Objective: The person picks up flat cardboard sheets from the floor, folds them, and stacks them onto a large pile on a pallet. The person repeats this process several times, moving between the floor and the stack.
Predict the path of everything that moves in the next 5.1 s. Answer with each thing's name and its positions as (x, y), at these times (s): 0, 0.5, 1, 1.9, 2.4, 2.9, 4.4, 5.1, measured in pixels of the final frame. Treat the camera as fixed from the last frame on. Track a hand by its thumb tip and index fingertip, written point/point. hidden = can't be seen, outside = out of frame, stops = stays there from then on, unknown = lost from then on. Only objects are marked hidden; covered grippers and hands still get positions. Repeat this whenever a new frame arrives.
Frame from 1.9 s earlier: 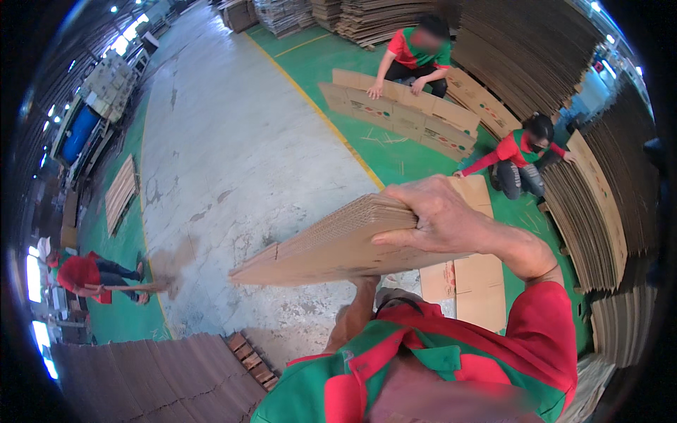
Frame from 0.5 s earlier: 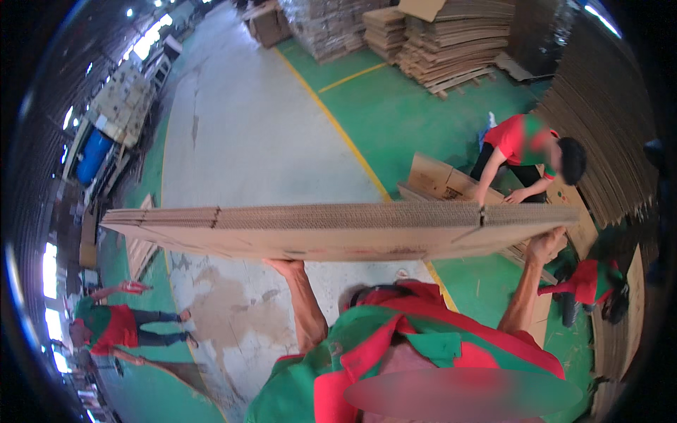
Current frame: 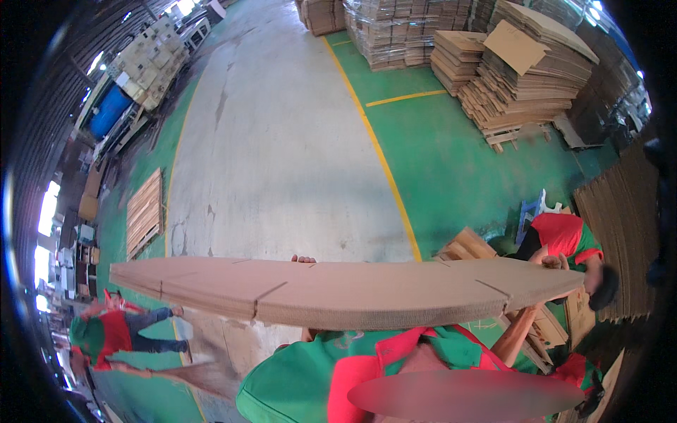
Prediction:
bundle of flat printed cardboard sheets: (344, 291) (350, 158) (380, 63) (387, 9) outside outside (480, 35) (475, 37)
left hand: (284, 268)/(295, 257) (271, 177)/(282, 175) (293, 115)/(300, 115) (333, 15)/(343, 16) outside outside (450, 38)/(447, 38) (430, 38)/(424, 39)
right hand: (560, 269)/(560, 252) (530, 175)/(524, 160) (507, 85)/(502, 79) (478, 88)/(471, 87) (470, 84)/(467, 81) (457, 70)/(456, 69) (453, 66)/(448, 74) (441, 62)/(437, 71)

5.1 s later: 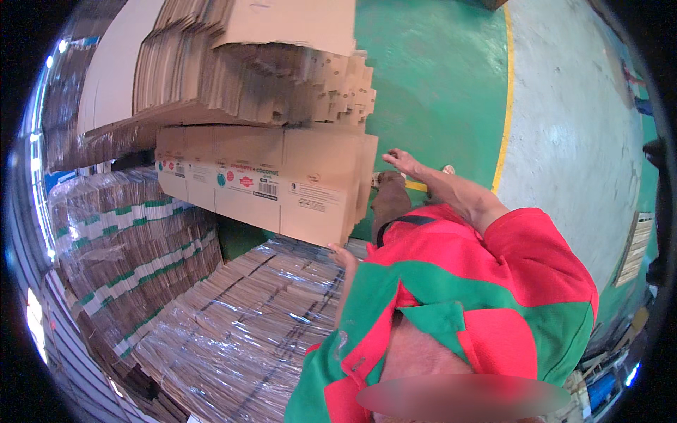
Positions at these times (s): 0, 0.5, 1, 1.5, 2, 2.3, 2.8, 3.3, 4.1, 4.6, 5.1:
left hand: (327, 242)/(330, 254) (404, 194)/(399, 194) (456, 124)/(448, 130) (489, 56)/(476, 56) (533, 48)/(523, 46) (546, 40)/(536, 37) (552, 5)/(544, 5) (537, 13)/(528, 15) (576, 30)/(568, 27) (567, 15)/(559, 12) outside
right hand: (383, 155)/(390, 154) (517, 187)/(517, 192) (493, 186)/(489, 193) (531, 133)/(521, 140) (578, 104)/(572, 108) (586, 94)/(581, 98) (591, 80)/(589, 85) unknown

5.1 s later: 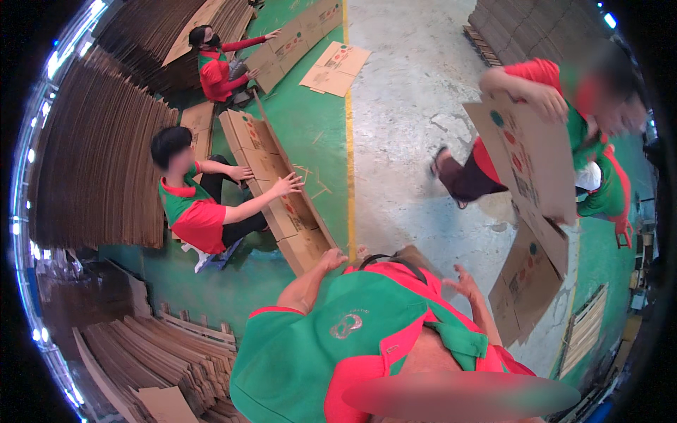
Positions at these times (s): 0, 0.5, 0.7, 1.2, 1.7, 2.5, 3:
left hand: (349, 259)/(342, 253) (331, 220)/(330, 225) (325, 184)/(321, 189) (303, 119)/(300, 127) (284, 77)/(278, 81) (278, 71)/(271, 68) (295, 61)/(292, 57)
right hand: (442, 283)/(452, 265) (400, 184)/(406, 187) (404, 138)/(410, 145) (388, 87)/(393, 95) (368, 94)/(371, 105) (317, 75)/(325, 82) (292, 74)/(303, 77)

